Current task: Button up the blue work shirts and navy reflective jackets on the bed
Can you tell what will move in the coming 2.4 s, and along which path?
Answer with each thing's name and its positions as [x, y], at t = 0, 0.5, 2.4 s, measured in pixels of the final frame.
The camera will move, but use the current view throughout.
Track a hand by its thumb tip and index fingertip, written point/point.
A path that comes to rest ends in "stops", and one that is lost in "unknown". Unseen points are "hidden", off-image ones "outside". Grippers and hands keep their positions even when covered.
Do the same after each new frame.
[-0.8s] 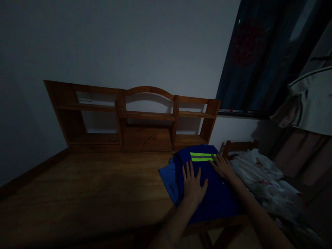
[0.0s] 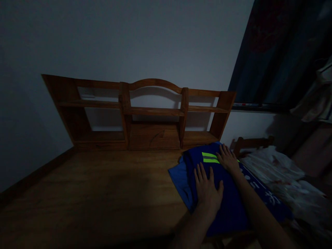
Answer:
right hand: [218, 154]/[221, 146] [219, 159]/[217, 151] [248, 204]/[238, 179]

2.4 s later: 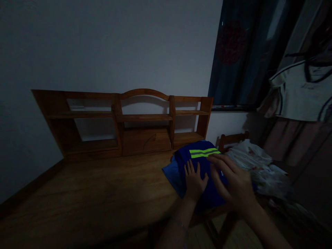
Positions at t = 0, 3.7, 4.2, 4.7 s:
navy jacket with reflective stripes: [206, 173] [149, 196] [161, 176] [146, 189]
left hand: [207, 174]/[200, 162] [122, 175]/[120, 171] [89, 129]/[90, 125] [152, 175]/[150, 166]
right hand: [213, 173]/[207, 159] [190, 154]/[190, 150] unknown

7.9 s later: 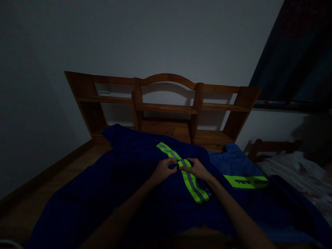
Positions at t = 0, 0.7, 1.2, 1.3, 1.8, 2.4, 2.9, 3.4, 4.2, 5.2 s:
navy jacket with reflective stripes: [163, 187] [163, 188] [162, 188] [162, 188] [163, 189] [162, 189] [163, 186] [173, 179] [166, 183] [167, 184]
left hand: [177, 168]/[178, 165] [178, 169]/[178, 166] [180, 167]/[177, 163] [180, 167]/[177, 164] [179, 168]/[178, 165] [180, 169]/[178, 163] [179, 165]/[178, 163] [170, 163]/[167, 162] [175, 165]/[176, 164] [175, 165]/[175, 163]
right hand: [182, 168]/[181, 165] [182, 167]/[182, 164] [182, 165]/[183, 163] [182, 165]/[182, 163] [182, 166]/[182, 164] [183, 166]/[182, 163] [181, 169]/[182, 163] [205, 148]/[206, 147] [180, 163]/[179, 162] [178, 167]/[179, 165]

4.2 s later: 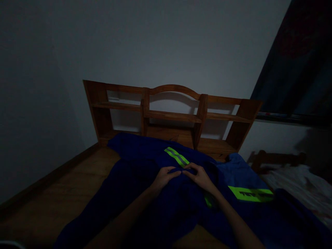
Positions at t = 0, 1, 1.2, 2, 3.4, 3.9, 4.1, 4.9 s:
left hand: [180, 172]/[181, 171] [180, 173]/[179, 171] [179, 173]/[179, 170] [178, 171]/[180, 166] [177, 175]/[177, 173] [175, 172]/[176, 170] [175, 171]/[175, 168] [173, 166]/[175, 166]
right hand: [185, 171]/[184, 169] [184, 175]/[184, 172] [184, 174]/[183, 173] [200, 162]/[198, 160] [180, 174]/[180, 172] [179, 172]/[179, 171] [179, 173]/[179, 170] [183, 164]/[180, 160]

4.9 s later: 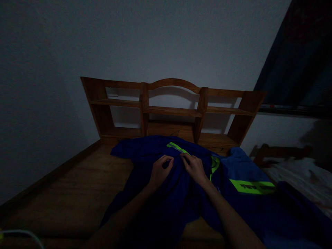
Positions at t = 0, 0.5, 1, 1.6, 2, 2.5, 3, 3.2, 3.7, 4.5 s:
left hand: [173, 160]/[175, 160] [169, 162]/[166, 163] [167, 159]/[165, 161] [173, 157]/[171, 157] [176, 162]/[174, 159] stops
right hand: [183, 158]/[180, 155] [189, 154]/[188, 153] [192, 153]/[190, 152] [179, 163]/[180, 153] [181, 161]/[179, 157] [183, 159]/[180, 158] [180, 162]/[179, 159] stops

